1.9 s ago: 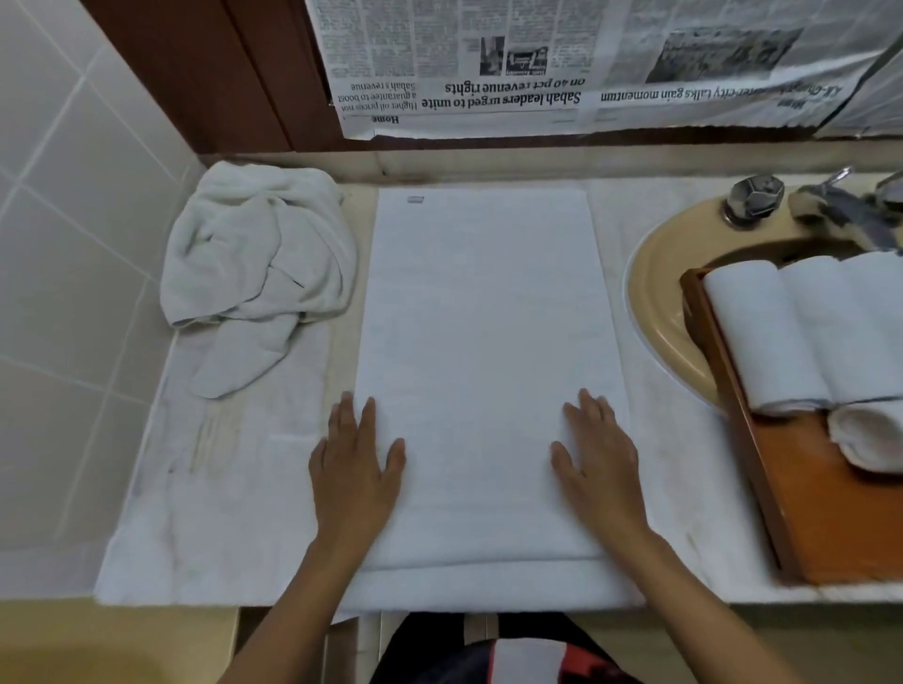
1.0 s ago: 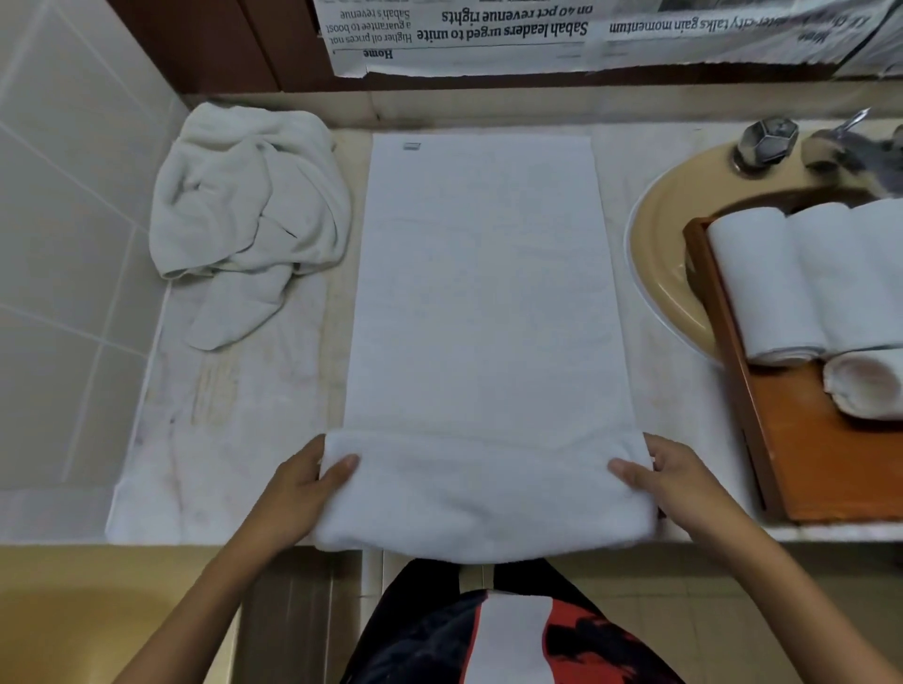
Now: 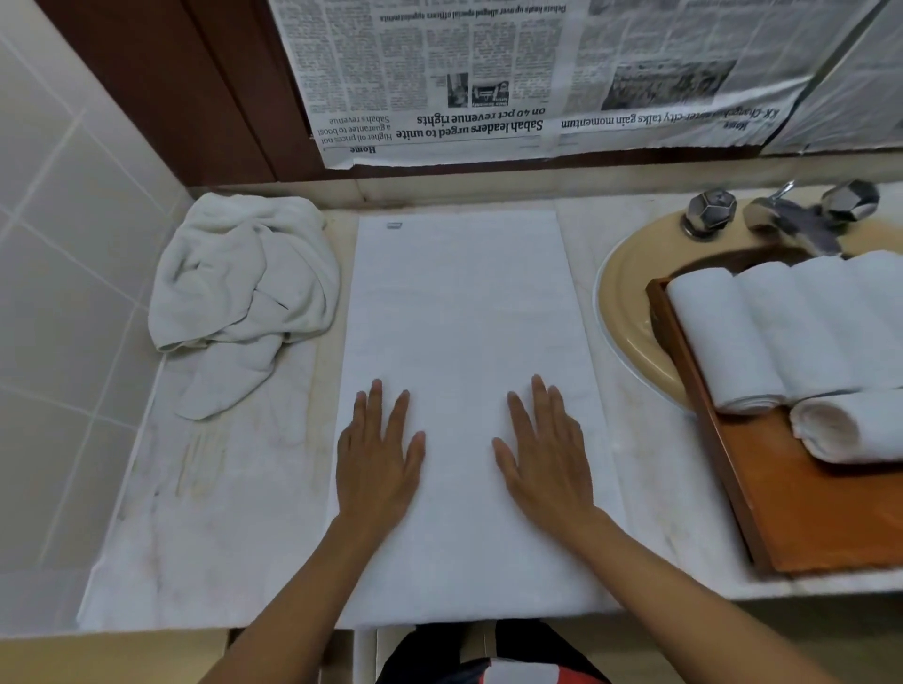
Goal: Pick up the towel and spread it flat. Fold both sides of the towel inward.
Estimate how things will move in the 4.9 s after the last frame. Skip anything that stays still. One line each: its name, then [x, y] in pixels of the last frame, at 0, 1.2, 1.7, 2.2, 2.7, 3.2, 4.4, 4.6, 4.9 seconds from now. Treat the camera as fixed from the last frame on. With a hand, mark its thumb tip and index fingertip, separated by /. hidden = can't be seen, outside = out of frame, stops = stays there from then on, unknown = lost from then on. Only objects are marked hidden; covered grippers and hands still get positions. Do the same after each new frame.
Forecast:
long white towel: [463, 409] [472, 398] [461, 400] [464, 402] [438, 389] [415, 377] [420, 346] stops
left hand: [416, 435]/[399, 395] [607, 373]/[585, 377] [616, 385]/[589, 388] [585, 354]/[570, 362] [528, 320]/[520, 348] [348, 350]/[355, 372] [356, 311]/[354, 332] [355, 310]/[353, 334] [356, 303]/[352, 320]
right hand: [503, 439]/[519, 393] [569, 266]/[575, 261] [561, 251]/[563, 250] [551, 241]/[565, 238] [516, 212]/[525, 204] [371, 240]/[379, 243] [399, 231]/[405, 230] [406, 227]/[410, 229] [405, 225]/[407, 226]

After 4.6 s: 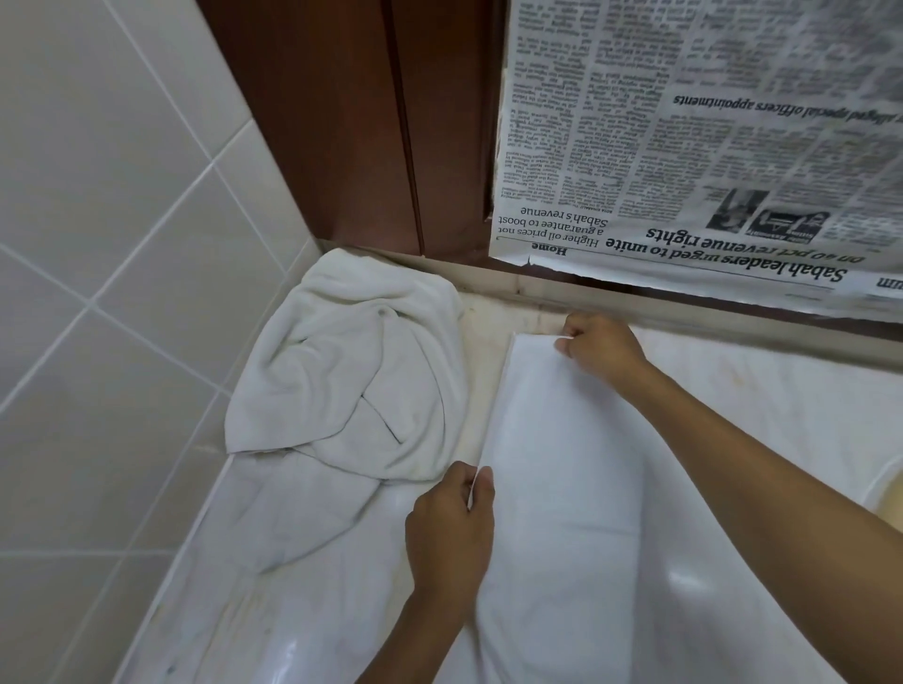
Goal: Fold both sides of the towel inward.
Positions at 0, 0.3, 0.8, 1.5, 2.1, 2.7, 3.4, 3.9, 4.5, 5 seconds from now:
long white towel: [560, 543] [560, 543] [559, 546] [558, 547] [558, 548] [548, 562] [553, 640] [561, 646] [546, 666] [547, 656]
left hand: [482, 467]/[473, 503] [487, 456]/[475, 477] [496, 467]/[468, 499] [516, 452]/[520, 369] [519, 458]/[522, 367] [520, 449]/[522, 367] outside outside outside [467, 633]/[436, 618]
right hand: [565, 343]/[571, 350] [564, 340]/[570, 347] [564, 341]/[569, 343] [575, 344]/[563, 337] [602, 399]/[614, 358] [587, 458]/[606, 413] [587, 495]/[630, 452] [590, 504]/[626, 452] stops

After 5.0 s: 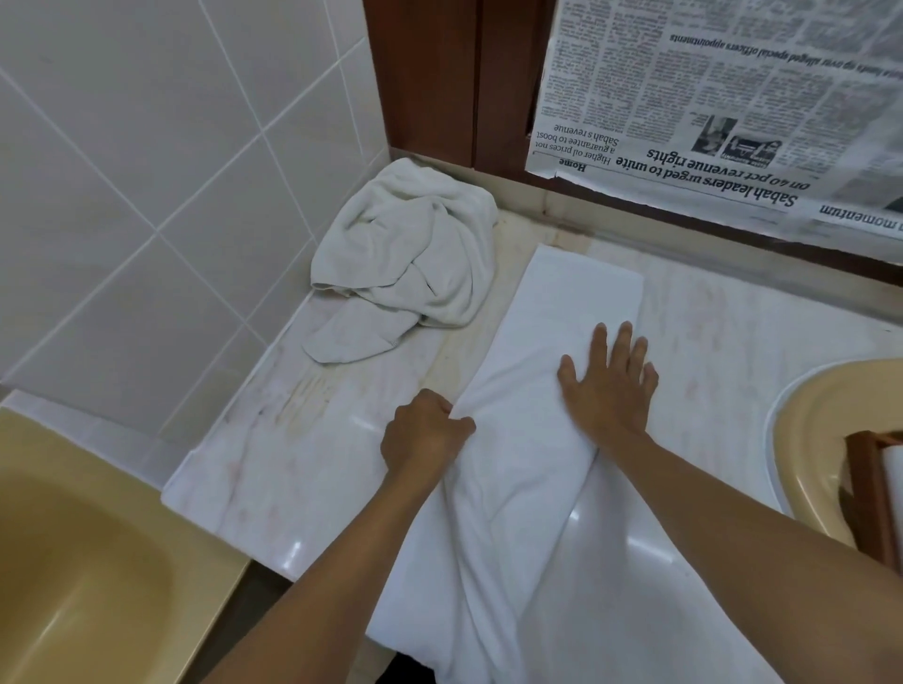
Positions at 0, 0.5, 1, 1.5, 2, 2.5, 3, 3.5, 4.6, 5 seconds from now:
long white towel: [522, 451] [522, 449] [533, 447] [510, 422] [523, 418] [510, 448] [509, 452] [528, 461] [508, 454] [510, 442]
left hand: [468, 414]/[447, 410] [501, 346]/[500, 315] [511, 414]/[516, 371] [537, 349]/[542, 314] [538, 481]/[543, 462] [537, 568]/[530, 518] [414, 564]/[403, 522] [481, 438]/[468, 435] [475, 407]/[465, 409] [505, 394]/[514, 356]
right hand: [569, 359]/[606, 329] [570, 360]/[606, 330] [568, 357]/[603, 324] [541, 385]/[567, 350] [553, 383]/[580, 347] [554, 387]/[580, 351] [549, 389]/[578, 353] [551, 418]/[589, 376] [506, 397]/[523, 359] [535, 424]/[553, 382]

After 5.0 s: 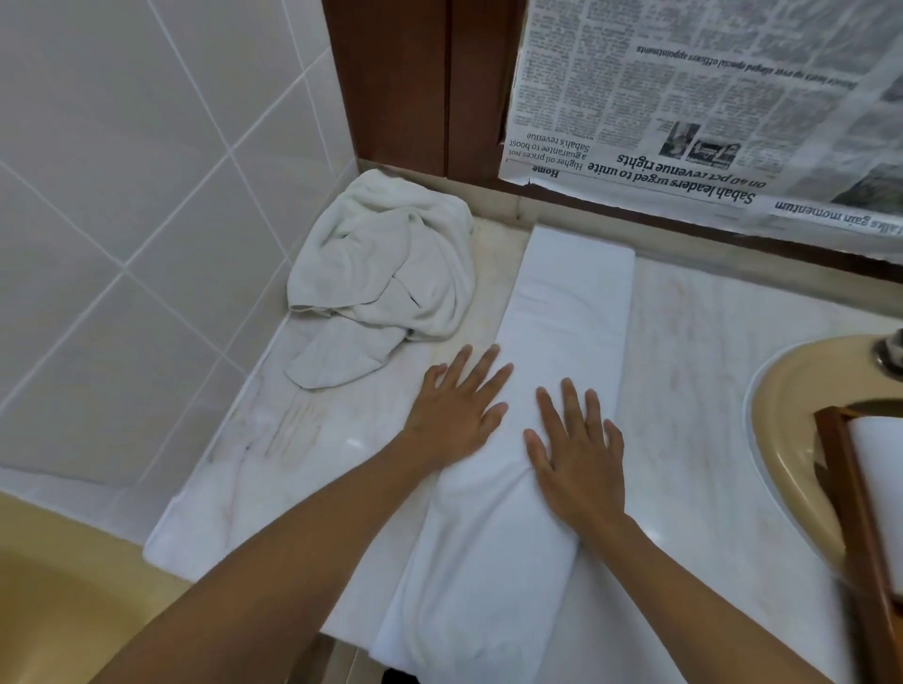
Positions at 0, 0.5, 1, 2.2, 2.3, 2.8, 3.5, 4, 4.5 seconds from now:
long white towel: [511, 451] [498, 436] [523, 448] [518, 447] [520, 447] [519, 461] [553, 454] [564, 454] [568, 446]
left hand: [502, 404]/[506, 365] [507, 377]/[516, 341] [507, 375]/[515, 339] [510, 375]/[517, 337] [512, 374]/[518, 336] [491, 443]/[488, 416] [585, 582]/[553, 521] [615, 657]/[580, 588] [498, 622]/[510, 596]
right hand: [536, 432]/[547, 387] [506, 436]/[538, 405] [566, 439]/[600, 432] [522, 471]/[553, 429] [536, 466]/[568, 425] [548, 443]/[583, 406] [588, 426]/[618, 390] [588, 471]/[605, 425] [593, 465]/[608, 422]

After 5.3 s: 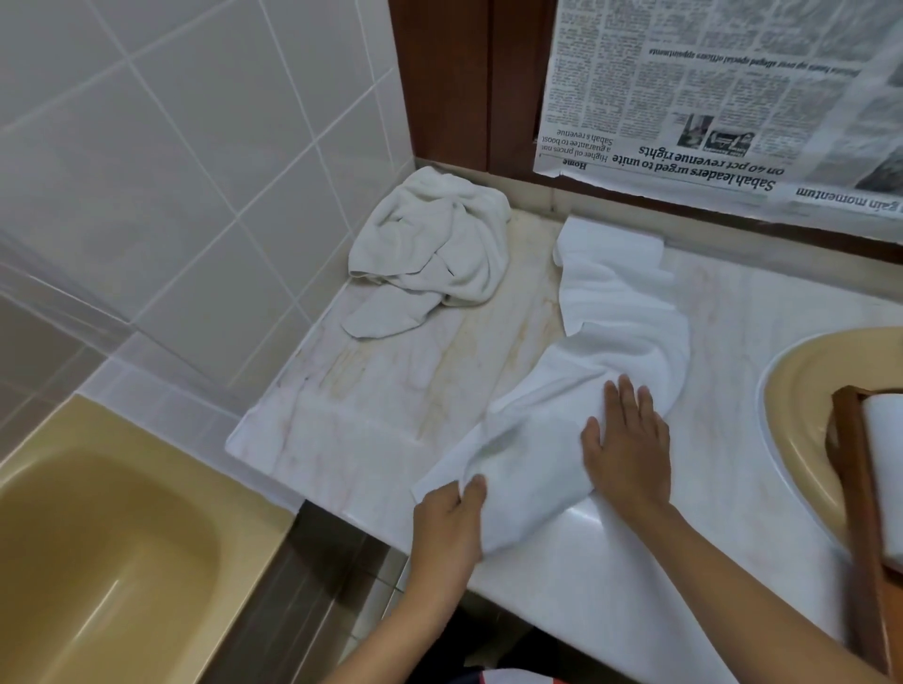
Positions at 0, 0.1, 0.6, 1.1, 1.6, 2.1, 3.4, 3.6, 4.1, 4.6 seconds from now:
long white towel: [571, 392] [571, 394] [602, 393] [582, 389] [591, 415] [597, 434] [593, 424] [592, 425] [591, 419] [604, 390]
left hand: [476, 477]/[485, 511] [478, 518]/[485, 534] [454, 475]/[454, 486] [447, 473]/[429, 449] [504, 511]/[487, 487] [538, 458]/[529, 451] [549, 450]/[516, 466] [543, 446]/[519, 466] [550, 396]/[529, 415] [541, 485]/[551, 442]
right hand: [594, 420]/[614, 387] [593, 419]/[613, 386] [504, 405]/[512, 379] [485, 431]/[482, 405] [504, 505]/[523, 447] [626, 476]/[661, 477] [566, 488]/[586, 449] [558, 490]/[584, 450] [579, 458]/[622, 426] [576, 444]/[611, 417]

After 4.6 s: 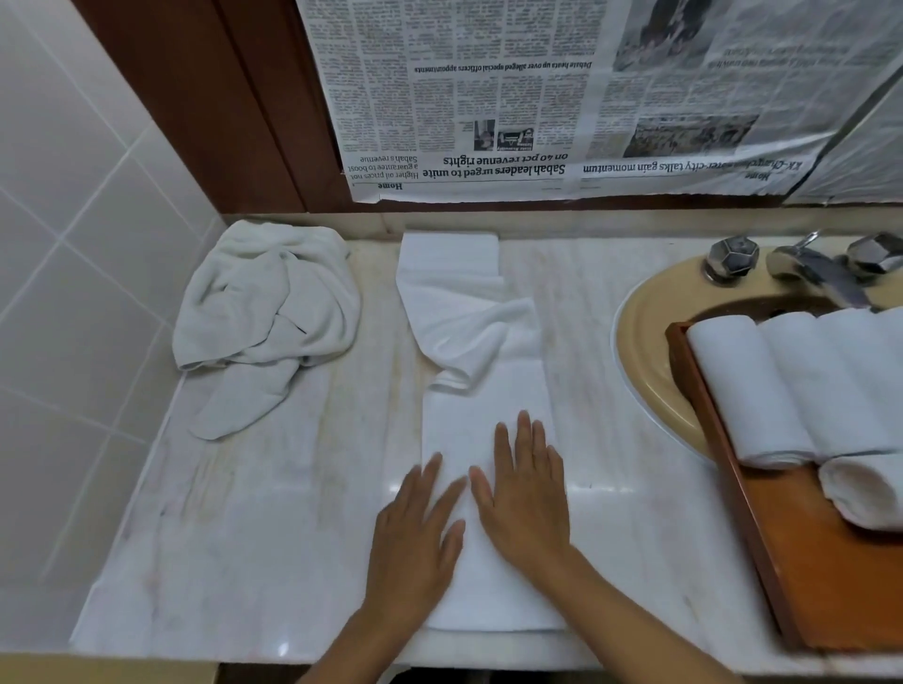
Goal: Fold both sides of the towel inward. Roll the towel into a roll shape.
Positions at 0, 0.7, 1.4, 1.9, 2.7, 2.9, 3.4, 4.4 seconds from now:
long white towel: [487, 402] [495, 410] stops
left hand: [460, 521]/[456, 473] [466, 518]/[455, 465] [502, 556]/[495, 516] [473, 586]/[484, 571] [449, 564]/[450, 545] [444, 565]/[442, 562] [443, 561]/[442, 548] [455, 544]/[458, 519]
right hand: [478, 467]/[503, 422] [559, 530]/[564, 512] [568, 600]/[557, 575] [564, 573]/[566, 572] [581, 562]/[574, 563] [586, 571]/[578, 568] [577, 563]/[567, 557] [575, 547]/[565, 525]

